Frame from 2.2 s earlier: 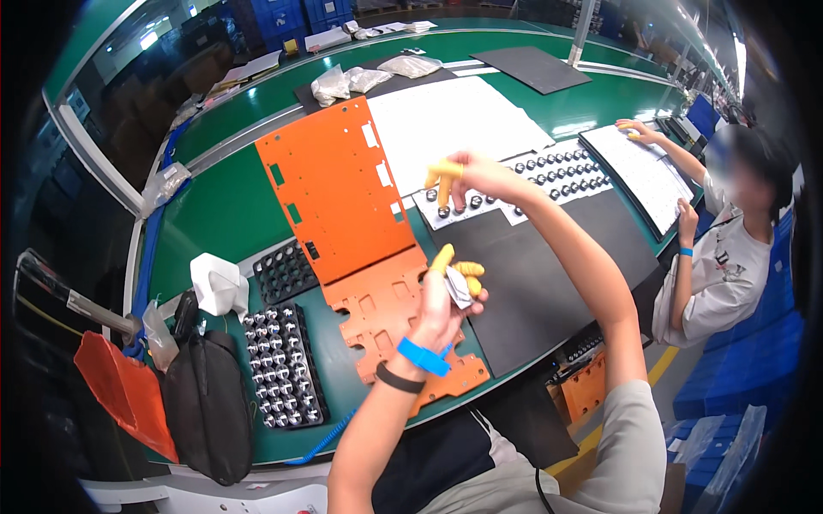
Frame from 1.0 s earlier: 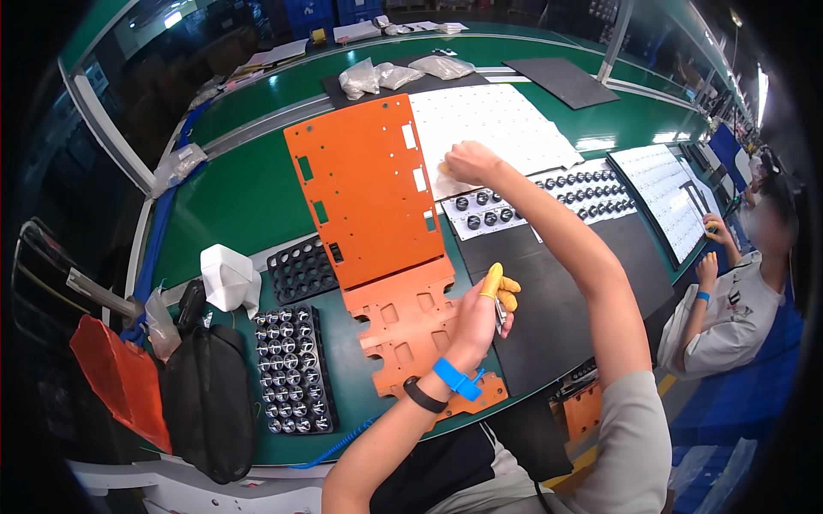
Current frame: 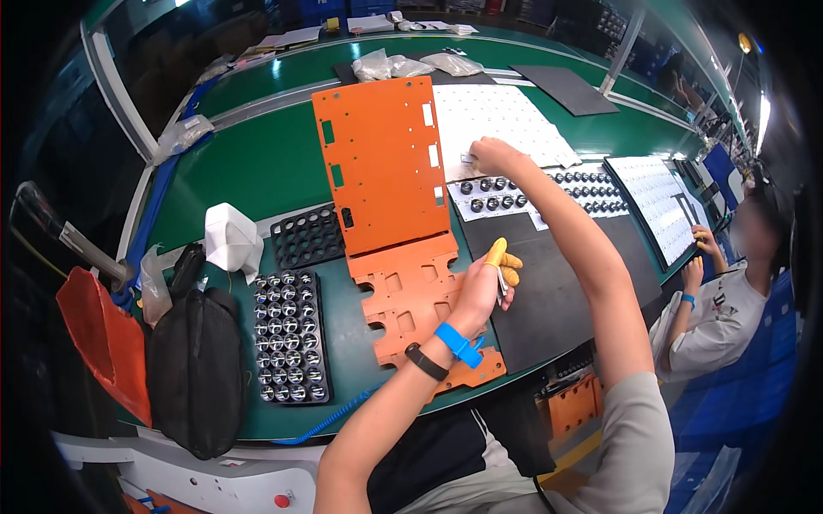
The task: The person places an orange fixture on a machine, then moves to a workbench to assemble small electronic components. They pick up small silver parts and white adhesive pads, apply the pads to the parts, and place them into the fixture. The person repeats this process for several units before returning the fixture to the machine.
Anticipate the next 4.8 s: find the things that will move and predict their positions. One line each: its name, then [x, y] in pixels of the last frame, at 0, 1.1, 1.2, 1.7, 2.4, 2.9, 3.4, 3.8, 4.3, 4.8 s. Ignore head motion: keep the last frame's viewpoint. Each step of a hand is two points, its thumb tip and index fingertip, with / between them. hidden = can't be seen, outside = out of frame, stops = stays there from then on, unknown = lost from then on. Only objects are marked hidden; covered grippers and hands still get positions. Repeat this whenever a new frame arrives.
stack of small white square plates: [502, 287] [497, 289] [495, 284] [479, 265] [368, 432] [330, 448] [321, 461] [342, 452] [388, 444] [397, 435]
small white square plate: [468, 159] [464, 139] [464, 137] [476, 222] hidden hidden [313, 465] [342, 463] [412, 451] [422, 429]
small black round lens: hidden hidden hidden hidden hidden hidden hidden [371, 383] [421, 421] [426, 406]
left hand: [497, 237]/[517, 266] [496, 239]/[515, 268] [493, 238]/[515, 266] [453, 218]/[499, 230] [352, 415]/[357, 382] [308, 444]/[301, 414] [292, 451]/[293, 411] [336, 450]/[326, 389] [435, 442]/[392, 378] [444, 413]/[401, 377]
right hand: [478, 161]/[475, 159] [468, 143]/[468, 142] [471, 144]/[470, 140] [496, 238]/[485, 211] [372, 372]/[363, 345] [306, 385]/[318, 366] [311, 384]/[318, 369] [383, 395]/[383, 375] [437, 430]/[423, 407] [439, 410]/[428, 390]

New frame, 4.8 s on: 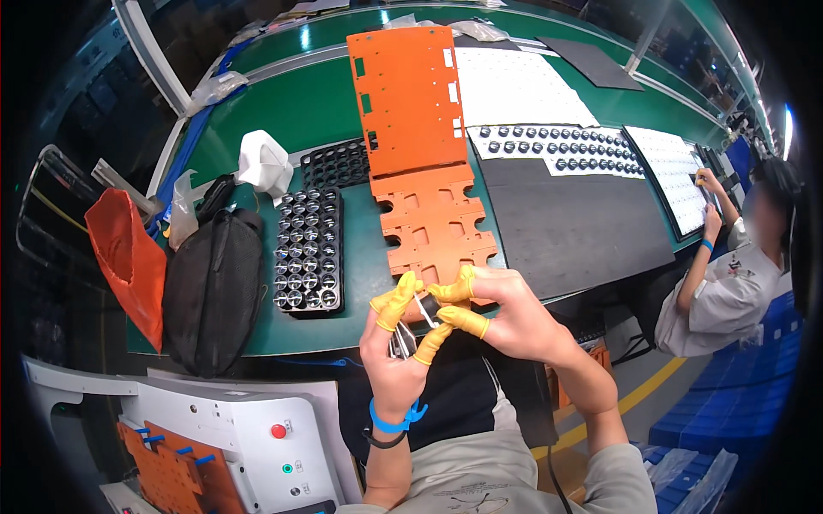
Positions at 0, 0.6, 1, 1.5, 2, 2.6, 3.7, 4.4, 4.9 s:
stack of small white square plates: [401, 342] [418, 282] [423, 286] [382, 343] [326, 391] [334, 381] [354, 372] [400, 351] [394, 334]
small white square plate: [424, 310] [489, 181] [463, 194] stops
small white square plate: hidden hidden hidden hidden [308, 364] [318, 349] [339, 345] [449, 254] [494, 214]
small black round lens: hidden hidden hidden hidden hidden [340, 306] [358, 338] hidden hidden
left hand: [450, 325]/[411, 276] [449, 262]/[433, 227] [451, 269]/[444, 243] [361, 339]/[380, 295] [292, 370]/[309, 335] [291, 357]/[320, 318] [351, 360]/[343, 307] [433, 327]/[396, 288] [420, 310]/[379, 279]
right hand: [445, 318]/[436, 294] [498, 182]/[511, 198] [473, 190]/[487, 206] [385, 219]/[398, 212] [315, 289]/[333, 270] [348, 319]/[358, 293] [373, 343]/[382, 334] [408, 321]/[420, 325] [499, 215]/[505, 232]

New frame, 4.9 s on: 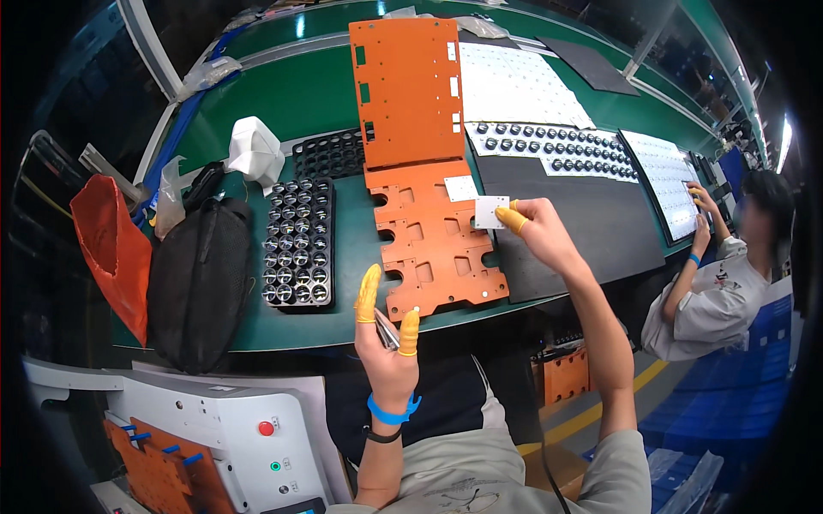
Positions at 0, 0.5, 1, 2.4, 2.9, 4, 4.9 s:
stack of small white square plates: [387, 332] [371, 336] [362, 341] [352, 361] [372, 361] [407, 340] [407, 327]
small white square plate: [491, 212] [481, 219] [473, 225] stops
small white square plate: hidden hidden hidden [334, 335] [380, 335] [410, 312] [487, 258]
small black round lens: hidden hidden hidden [323, 247] [402, 332] [425, 312] hidden
left hand: [415, 308]/[372, 274] [391, 314]/[378, 288] [366, 328]/[377, 306] [332, 349]/[343, 309] [395, 362]/[376, 289] [453, 318]/[387, 287] [442, 302]/[396, 267]
right hand: [497, 213]/[501, 230] [487, 211]/[509, 229] [481, 219]/[502, 236] [327, 269]/[342, 244] [416, 345]/[398, 317] [439, 340]/[423, 298] [495, 250]/[504, 274]

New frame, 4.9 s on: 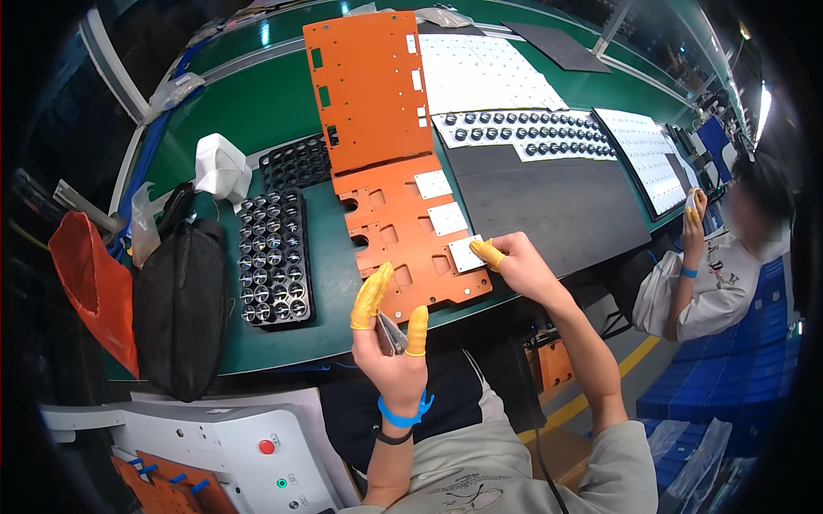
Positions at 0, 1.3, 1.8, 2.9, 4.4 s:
stack of small white square plates: [390, 334] [331, 373] [321, 380] [356, 382] [373, 359]
small white square plate: hidden [300, 361] [306, 377] [354, 367] [402, 328]
small black round lens: hidden hidden hidden [373, 354] [405, 319]
left hand: [423, 306]/[372, 275] [308, 359]/[317, 321] [327, 369]/[312, 325] [379, 383]/[355, 320] [407, 331]/[390, 317]
right hand: [474, 244]/[486, 267] [352, 276]/[376, 265] [283, 258]/[297, 241] [392, 362]/[368, 338] [424, 329]/[427, 311]

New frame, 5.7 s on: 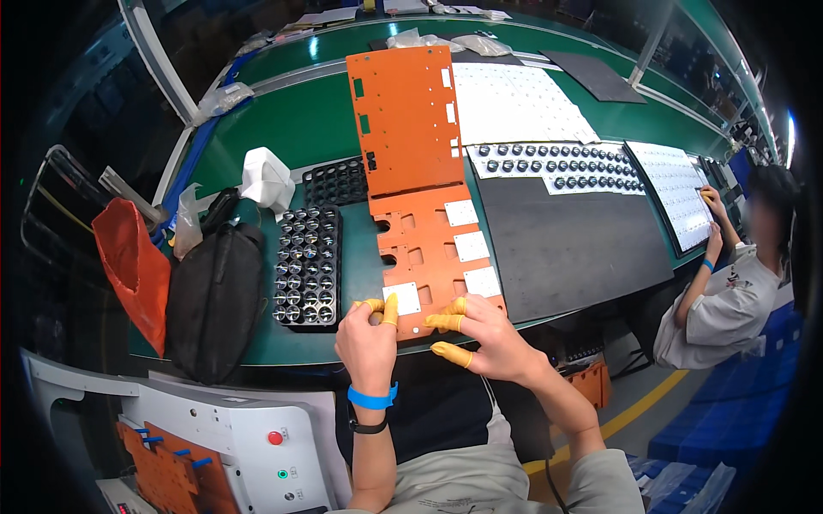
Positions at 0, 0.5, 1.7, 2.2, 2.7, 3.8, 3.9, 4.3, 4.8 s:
stack of small white square plates: hidden hidden [358, 361] [366, 370] [381, 384] [405, 346] [400, 347] [376, 303] [357, 267]
small white square plate: hidden hidden [356, 353] [361, 360] [379, 372] [440, 333] [436, 330] [420, 314] [382, 260]
small black round lens: hidden hidden hidden [385, 353] [393, 367] [435, 323] [430, 318] hidden hidden
left hand: [391, 304]/[381, 310] [391, 345]/[368, 330] [331, 354]/[346, 322] [332, 363]/[365, 331] [352, 365]/[380, 342] [420, 335]/[417, 309] [416, 333]/[424, 313] [401, 315]/[413, 306] [372, 258]/[353, 262]
right hand: [439, 352]/[431, 325] [388, 320]/[383, 299] [318, 258]/[329, 246] [399, 362]/[384, 337] [419, 374]/[394, 354] [425, 344]/[431, 302] [421, 340]/[427, 299] [415, 329]/[415, 294] [457, 312]/[457, 279]

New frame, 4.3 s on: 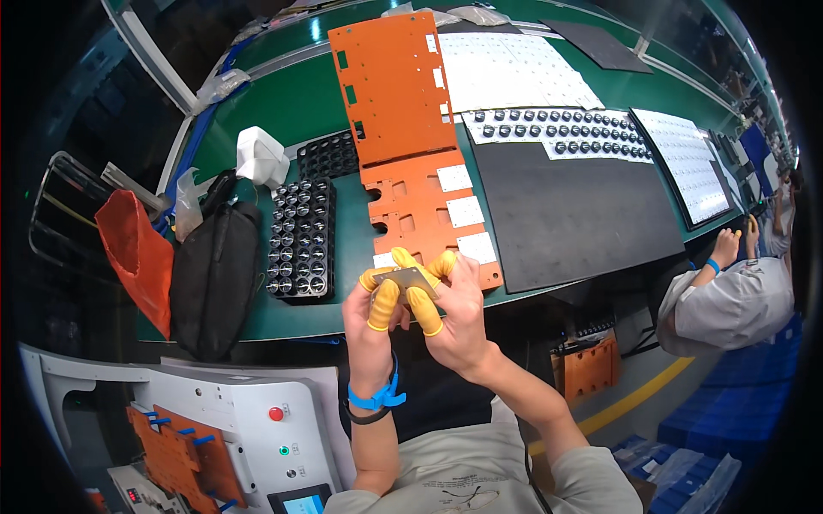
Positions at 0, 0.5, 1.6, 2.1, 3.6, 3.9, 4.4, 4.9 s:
stack of small white square plates: [366, 273] [350, 238] hidden hidden hidden hidden hidden hidden
small white square plate: [405, 281] [374, 230] [382, 228] stops
small white square plate: hidden hidden hidden [332, 352] [334, 340] [345, 337] [371, 342] [369, 338]
small black round lens: hidden hidden hidden hidden [343, 332] [347, 333] [372, 334] [372, 326]
left hand: [387, 282]/[401, 274] [364, 228]/[346, 233] [375, 255]/[354, 242] [315, 338]/[346, 313] [363, 363]/[317, 303] [381, 358]/[326, 301] [403, 359]/[361, 309] [406, 350]/[361, 302]
right hand: [403, 298]/[401, 261] [448, 279]/[447, 245] [382, 267]/[376, 237] [308, 214]/[318, 198] [351, 353]/[343, 317] [353, 354]/[350, 318] [380, 357]/[376, 321] [383, 346]/[383, 313]

